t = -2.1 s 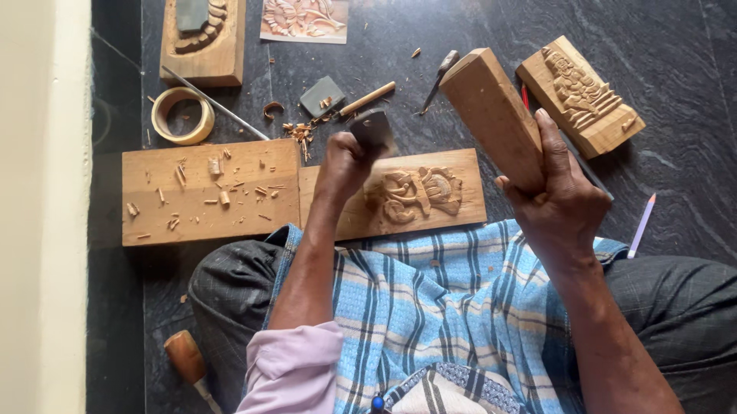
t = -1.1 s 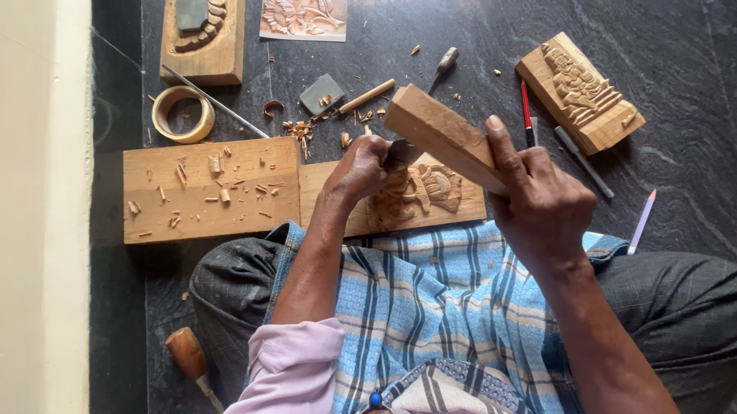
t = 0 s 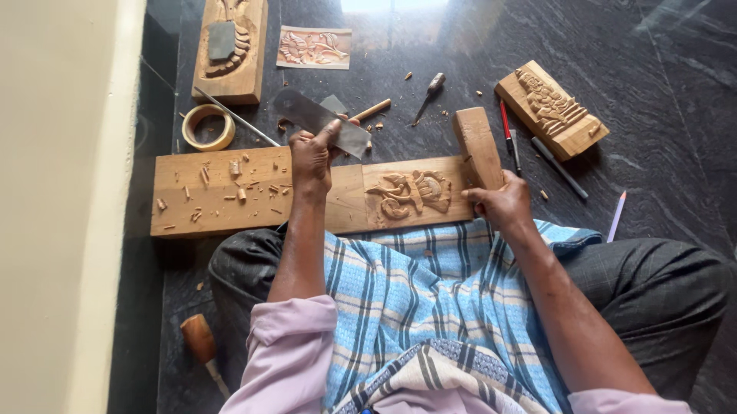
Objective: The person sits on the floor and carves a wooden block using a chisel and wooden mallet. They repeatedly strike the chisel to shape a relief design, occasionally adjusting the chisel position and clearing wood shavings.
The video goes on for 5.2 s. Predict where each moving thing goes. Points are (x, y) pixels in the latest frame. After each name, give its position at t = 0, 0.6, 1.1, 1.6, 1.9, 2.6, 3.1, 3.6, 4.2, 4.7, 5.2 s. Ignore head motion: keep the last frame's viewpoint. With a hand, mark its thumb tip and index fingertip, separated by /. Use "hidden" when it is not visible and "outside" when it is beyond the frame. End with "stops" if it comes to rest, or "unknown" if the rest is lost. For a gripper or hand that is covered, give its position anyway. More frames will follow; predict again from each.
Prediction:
wooden block mallet: (479, 152) (535, 121) (584, 122) (609, 104) (626, 114) (611, 99) (577, 108) (562, 111) (525, 111) (460, 82) (473, 78)
flat metal blade: (321, 122) (352, 150) (404, 153) (410, 136) stops
narrow metal chisel: (430, 97) (430, 97) (430, 97) (430, 97) (419, 105) (391, 127) (392, 110) (401, 133) (406, 132) (412, 136) (417, 139)
left hand: (339, 121)/(344, 118) (361, 156)/(351, 151) (397, 155)/(386, 130) (422, 125)/(413, 121) (439, 106)/(437, 91) (390, 121)/(396, 116) (395, 112)/(399, 107) (401, 148)/(405, 137) (411, 148)/(412, 140) (411, 151)/(416, 143) (414, 155)/(420, 149)
right hand: (467, 192)/(484, 178) (509, 171)/(528, 154) (553, 155)/(567, 150) (568, 136)/(579, 134) (588, 139)/(597, 140) (572, 130)/(582, 129) (540, 144)/(553, 140) (531, 148)/(543, 141) (500, 154)/(520, 141) (467, 131)/(482, 80) (465, 135)/(482, 90)

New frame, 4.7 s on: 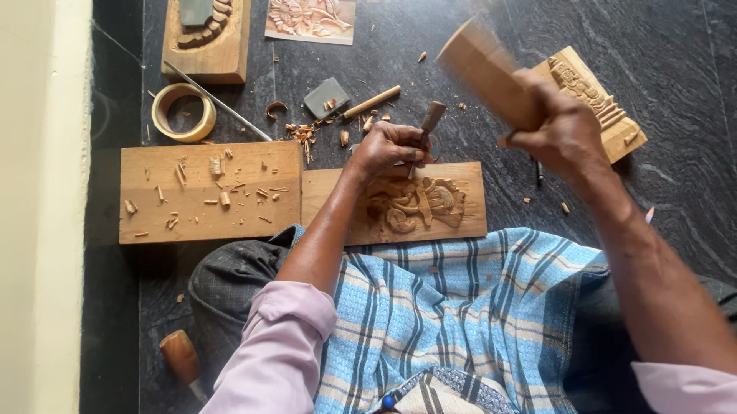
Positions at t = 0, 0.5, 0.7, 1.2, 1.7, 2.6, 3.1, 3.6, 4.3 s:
wooden block mallet: (493, 78) (509, 74) (510, 84) (516, 85) (456, 94) (526, 104) (497, 114) (520, 141) (506, 150)
narrow metal chisel: (425, 136) (430, 138) (431, 141) (408, 135) (411, 136) (368, 108) (370, 120) (346, 139) (384, 168)
left hand: (423, 153)/(429, 142) (427, 157)/(433, 149) (426, 161)/(435, 153) (412, 151)/(414, 143) (414, 156)/(417, 145) (383, 123)/(382, 116) (385, 137)/(381, 121) (365, 151)/(365, 143) (397, 174)/(397, 165)
right hand: (496, 140)/(520, 77) (492, 143)/(518, 89) (494, 150)/(527, 88) (496, 152)/(537, 91) (486, 132)/(492, 69) (503, 163)/(544, 104) (484, 172)/(516, 112) (500, 208)/(543, 144) (485, 215)/(526, 156)

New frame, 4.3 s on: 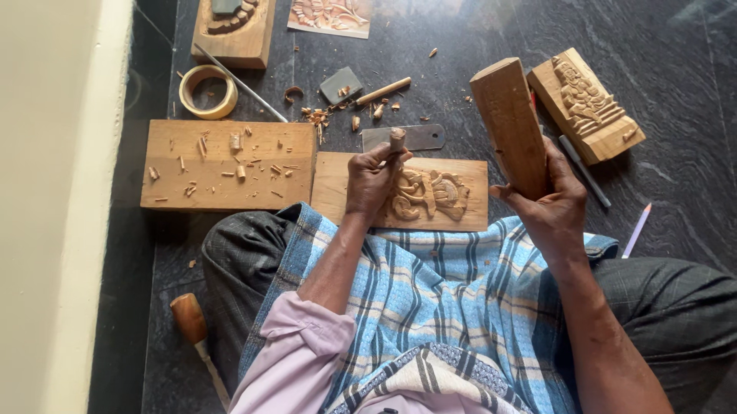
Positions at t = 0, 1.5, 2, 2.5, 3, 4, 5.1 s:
wooden block mallet: (511, 129) (485, 130) (465, 140) (488, 127) (494, 128) (485, 127) (454, 138)
narrow metal chisel: (395, 149) (395, 144) (415, 156) (364, 131) (397, 145) (384, 139) (413, 157)
left hand: (408, 156)/(408, 148) (409, 152)/(408, 146) (417, 157)/(426, 146) (380, 136)/(381, 132) (407, 150)/(408, 142) (394, 141)/(395, 141) (417, 154)/(423, 144)
right hand: (490, 191)/(530, 135) (484, 182)/(532, 128) (474, 178)/(505, 137) (489, 176)/(534, 125) (488, 179)/(539, 123) (491, 180)/(535, 128) (474, 180)/(499, 140)

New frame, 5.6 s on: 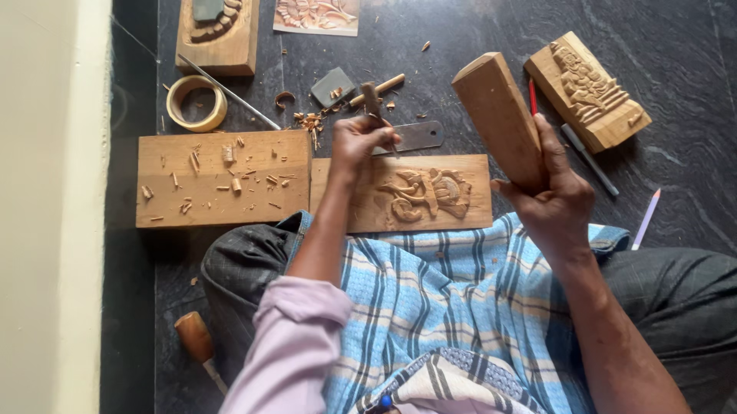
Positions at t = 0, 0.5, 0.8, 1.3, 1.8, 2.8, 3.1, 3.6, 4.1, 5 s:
wooden block mallet: (502, 122) (501, 54) (450, 39) (440, 43) (482, 35) (436, 84) (447, 67) (481, 38) (442, 72) (482, 42)
narrow metal chisel: (378, 115) (399, 128) (404, 127) (406, 131) (395, 121) (411, 134) (412, 136) (413, 133) stops
left hand: (390, 127)/(391, 125) (405, 144)/(407, 142) (408, 144)/(410, 143) (410, 148)/(412, 148) (406, 135)/(405, 132) (415, 152)/(415, 146) (413, 154)/(414, 145) (419, 151)/(420, 145) stops
right hand: (492, 183)/(543, 115) (488, 119)/(536, 42) (460, 90)/(463, 34) (473, 98)/(463, 49) (481, 90)/(503, 23) (475, 105)/(452, 59) (480, 106)/(469, 46) (489, 94)/(503, 17) (479, 101)/(467, 42) (496, 94)/(515, 20)

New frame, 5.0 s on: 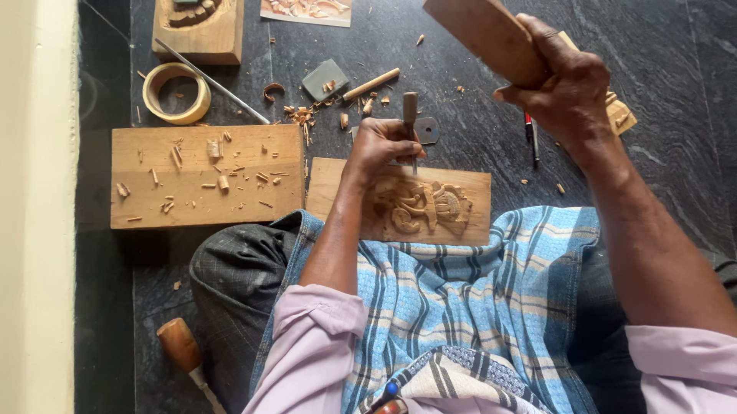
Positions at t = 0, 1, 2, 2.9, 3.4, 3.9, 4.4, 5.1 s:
wooden block mallet: (488, 38) (510, 55) (524, 83) (484, 54) (451, 72) (449, 70) (484, 71) (465, 53)
narrow metal chisel: (411, 127) (428, 127) (368, 115) (403, 130) (404, 133) (403, 136) (389, 126) (406, 131)
left hand: (418, 145)/(419, 137) (428, 148)/(428, 143) (389, 136)/(385, 129) (406, 156)/(406, 145) (406, 155)/(406, 147) (405, 160)/(406, 151) (398, 149)/(398, 136) (409, 149)/(410, 140)
right hand: (497, 93)/(524, 18) (506, 115)/(534, 52) (510, 145)/(548, 87) (482, 120)/(512, 46) (473, 116)/(480, 55) (468, 121)/(477, 60) (486, 130)/(516, 64) (478, 112)/(498, 40)

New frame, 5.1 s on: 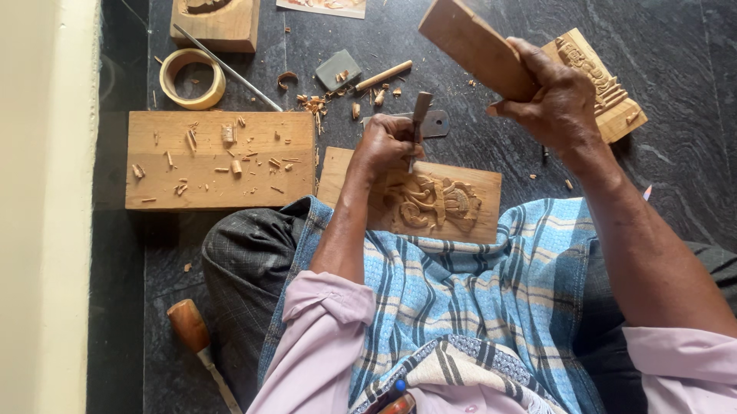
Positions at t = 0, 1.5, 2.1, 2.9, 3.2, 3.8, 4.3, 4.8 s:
wooden block mallet: (479, 49) (507, 45) (472, 74) (511, 137) (482, 153) (473, 129) (479, 123) (467, 124)
narrow metal chisel: (418, 127) (416, 127) (422, 129) (389, 95) (334, 79) (334, 91) (345, 100) (340, 105)
wooden plank with floral relief: (410, 197) (410, 197) (410, 197) (410, 197) (417, 198) (407, 186) (402, 181) (401, 181)
left hand: (421, 144)/(422, 136) (421, 151)/(422, 140) (425, 152)/(424, 143) (408, 111)/(405, 105) (358, 87)/(360, 83) (349, 104)/(343, 73) (353, 92)/(343, 57) (354, 77)/(354, 79)
right hand: (490, 108)/(513, 36) (499, 109)/(534, 35) (494, 121)/(500, 59) (513, 190)/(532, 135) (475, 199)/(502, 168) (461, 173)/(490, 147) (465, 161)/(487, 149) (458, 162)/(486, 147)

